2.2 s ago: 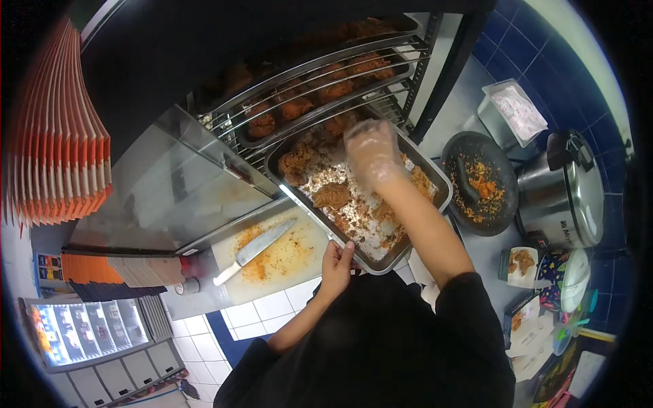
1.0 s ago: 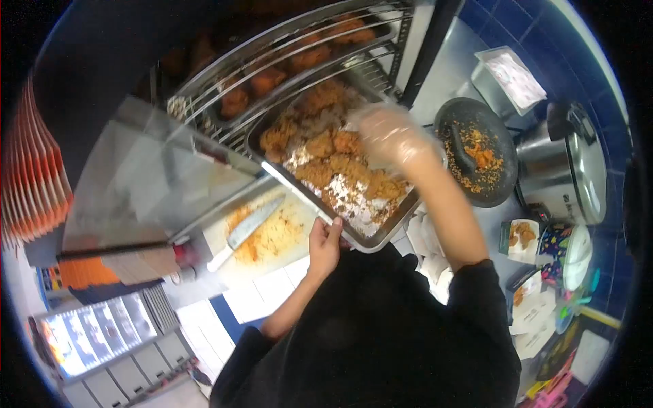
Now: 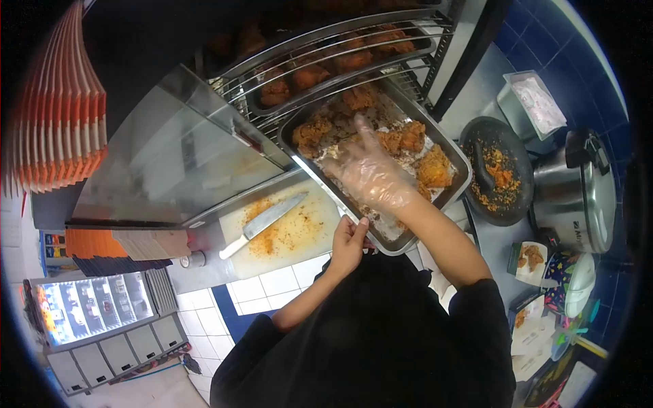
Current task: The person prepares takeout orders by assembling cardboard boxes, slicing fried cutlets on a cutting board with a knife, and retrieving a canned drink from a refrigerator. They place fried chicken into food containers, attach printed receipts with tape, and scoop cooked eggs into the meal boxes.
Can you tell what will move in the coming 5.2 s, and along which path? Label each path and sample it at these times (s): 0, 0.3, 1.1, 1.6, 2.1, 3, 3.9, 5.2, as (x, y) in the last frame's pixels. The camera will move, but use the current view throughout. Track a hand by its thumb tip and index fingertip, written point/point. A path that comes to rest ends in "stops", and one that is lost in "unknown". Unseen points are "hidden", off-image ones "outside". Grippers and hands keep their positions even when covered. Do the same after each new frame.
foil-lined metal tray: (375, 163) (377, 162) (379, 158) (380, 158) (375, 163) (379, 159) (378, 149) (375, 149)
fried chicken piece: (311, 135) (304, 143) (515, 191) (523, 262) (533, 255) (533, 255) hidden hidden
fried chicken piece: (346, 172) (346, 172) (346, 172) (346, 172) (346, 172) (368, 174) (527, 264) (519, 271)
left hand: (364, 218)/(366, 219) (367, 218)/(367, 220) (361, 218)/(359, 212) (362, 214)/(362, 211) (366, 217)/(365, 216) (365, 216)/(365, 215) (356, 205)/(356, 203) (357, 203)/(358, 202)
right hand: (347, 173)/(330, 157) (308, 144)/(296, 131) (522, 191)/(523, 182) (533, 262)/(534, 262) (403, 194)/(398, 173) (377, 191)/(384, 156) (531, 257)/(529, 259) (535, 268)/(538, 263)

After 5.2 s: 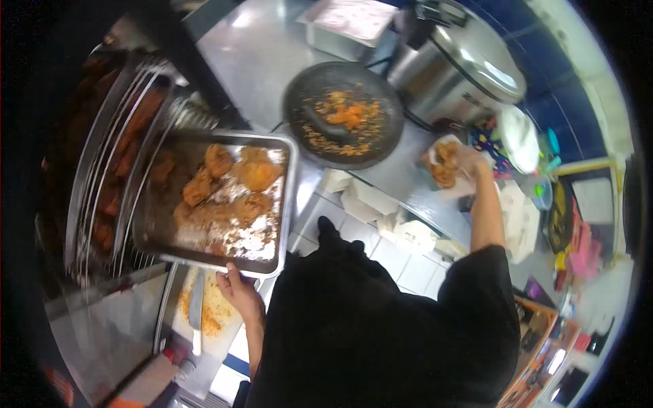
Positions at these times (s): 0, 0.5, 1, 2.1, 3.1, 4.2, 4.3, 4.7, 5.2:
foil-lined metal tray: (214, 202) (192, 209) (168, 187) (167, 181) (167, 181) hidden hidden hidden hidden
sliding glass warmer door: (112, 326) (112, 326) (112, 326) (112, 326) (106, 303) hidden hidden hidden hidden
orange Mang Katsu takeout box: (524, 226) (524, 226) (524, 226) (524, 226) (524, 226) (520, 240) (524, 250) (538, 275) (549, 271)
dark blue takeout box: (486, 209) (486, 209) (486, 209) (486, 209) (486, 209) (486, 209) (486, 209) (490, 207) (520, 242)
red takeout box: (445, 163) (445, 163) (445, 163) (445, 163) (445, 163) (465, 172) stops
left hand: (228, 265)/(231, 260) (191, 257)/(197, 256) (188, 170)/(199, 167) (207, 340)/(197, 338) (125, 249)/(118, 244) (486, 221)/(491, 206) (485, 239)/(498, 224) (489, 241)/(490, 235) (525, 245)/(524, 241)
right hand: (457, 161)/(458, 154) (368, 191)/(366, 183) (323, 236)/(316, 201) (235, 252)/(231, 263) (417, 266)/(413, 258) (518, 259)/(515, 259) (523, 263)/(521, 263) (537, 283)/(535, 282) (551, 278)/(550, 278)

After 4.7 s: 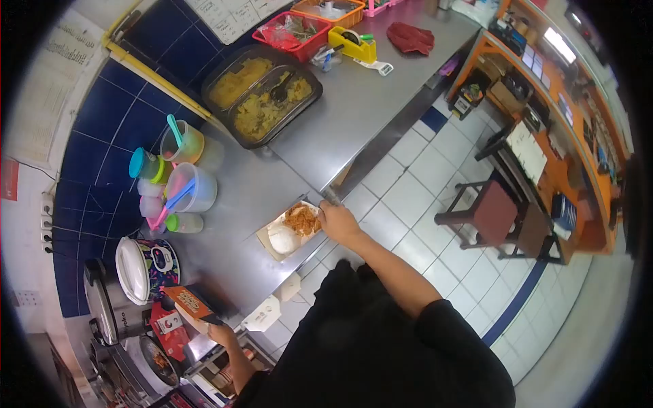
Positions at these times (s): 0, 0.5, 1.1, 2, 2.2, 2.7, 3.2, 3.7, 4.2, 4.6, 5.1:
orange Mang Katsu takeout box: (292, 228) (341, 130) (350, 90) stops
dark blue takeout box: (194, 306) (233, 262) (319, 134) (303, 155) stops
printed paper receipt: (380, 67) (380, 67) (380, 67) (380, 67) (380, 67) (380, 67) (380, 67) (379, 65) (387, 73) (389, 74) (394, 78)
left hand: (218, 323)/(213, 320) (247, 239)/(243, 238) (328, 108)/(323, 110) (286, 176)/(291, 183) (285, 179)/(288, 186) (285, 173)/(289, 178) (358, 74)/(358, 75) (373, 60)/(369, 58) (374, 63)/(370, 61) (389, 68)/(377, 63) (394, 77)/(380, 64)
right hand: (321, 214)/(324, 209) (366, 110)/(368, 112) (382, 93)/(385, 96) (308, 119)/(321, 132) (310, 123)/(320, 131) (318, 126)/(323, 126) (392, 62)/(394, 63) (388, 58)/(387, 60) (397, 69)/(405, 71) (400, 69)/(402, 70) (408, 77)/(407, 72)

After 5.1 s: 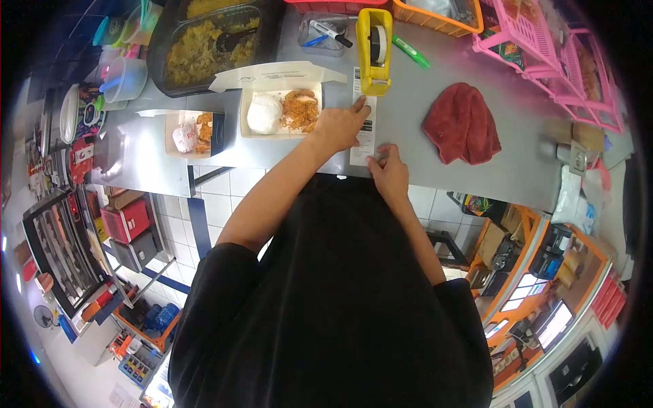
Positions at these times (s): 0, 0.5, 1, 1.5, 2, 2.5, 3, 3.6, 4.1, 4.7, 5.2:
orange Mang Katsu takeout box: (281, 109) (281, 109) (281, 109) (281, 109) (281, 109) (281, 109) (281, 109) (281, 112) (292, 110) (292, 131) (294, 139)
printed paper receipt: (364, 137) (368, 134) (371, 134) (370, 116) (368, 110) stops
small sauce packet: hidden hidden hidden hidden (443, 27) outside outside (239, 92) hidden hidden hidden
left hand: (355, 142)/(364, 110) (362, 136)/(369, 108) (368, 153)/(373, 124) (378, 163)/(376, 135) (370, 112)/(352, 83) (231, 101)/(229, 87) (228, 125)/(226, 122) (217, 88)/(208, 70) (249, 123)/(238, 105) (232, 126)/(241, 127) (243, 131)/(235, 115)
right hand: (371, 159)/(383, 152) (377, 161)/(386, 153) (459, 127)/(458, 130) (556, 37)/(557, 50) (460, 31)/(447, 28) outside outside (283, 91)/(286, 54) (304, 125)/(298, 95) (312, 135)/(302, 113) (305, 119)/(316, 99)

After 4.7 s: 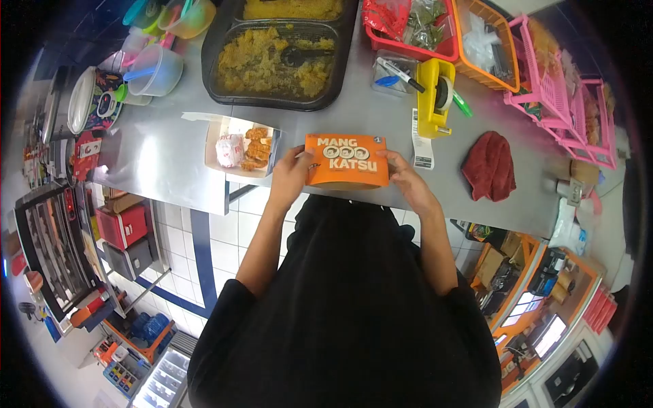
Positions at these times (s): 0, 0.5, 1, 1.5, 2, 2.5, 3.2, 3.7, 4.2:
orange Mang Katsu takeout box: (347, 160) (345, 167) (339, 162) (349, 169) (347, 172) (353, 179) (502, 166) stops
dark red cloth: (489, 166) (489, 166) (489, 166) (489, 166) (489, 166) (489, 166) (514, 161) (520, 158) (520, 158)
left hand: (308, 151)/(310, 152) (313, 157)/(302, 138) (316, 182)/(339, 146) (452, 116)/(440, 123) (434, 162)/(426, 163) (359, 204)/(350, 207) (483, 196)/(484, 178) (486, 179)/(469, 162) (488, 181)/(469, 166)
right hand: (391, 174)/(379, 150) (380, 156)/(389, 137) (362, 188)/(349, 159) (377, 186)/(383, 155) (370, 190)/(368, 166) (379, 206)/(378, 179) (531, 218)/(542, 217) (551, 311)/(550, 324) (555, 312)/(555, 327)

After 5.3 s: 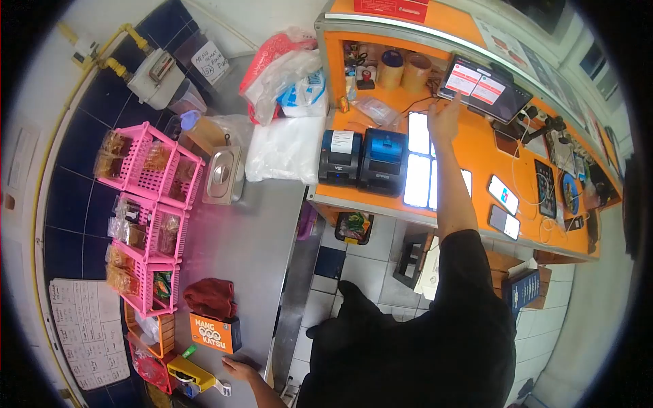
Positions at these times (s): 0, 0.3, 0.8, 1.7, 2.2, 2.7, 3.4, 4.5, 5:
printed paper receipt: (221, 388) (221, 388) (221, 388) (226, 387) (229, 390) (224, 388) (223, 393) (206, 324) (210, 344)
left hand: (223, 358)/(223, 358) (222, 358)/(223, 358) (234, 358)/(230, 356) (228, 397)/(237, 395) (228, 399)/(232, 398) (226, 396)/(231, 395) (228, 400)/(225, 400) (205, 337)/(197, 339) (189, 385)/(198, 385)
right hand: (435, 103)/(461, 93) (431, 103)/(456, 91) (414, 115)/(433, 104) (228, 395)/(225, 385) (224, 391)/(222, 394) (224, 387)/(222, 393) (222, 383)/(214, 387) (193, 321)/(192, 314) (202, 344)/(196, 339)

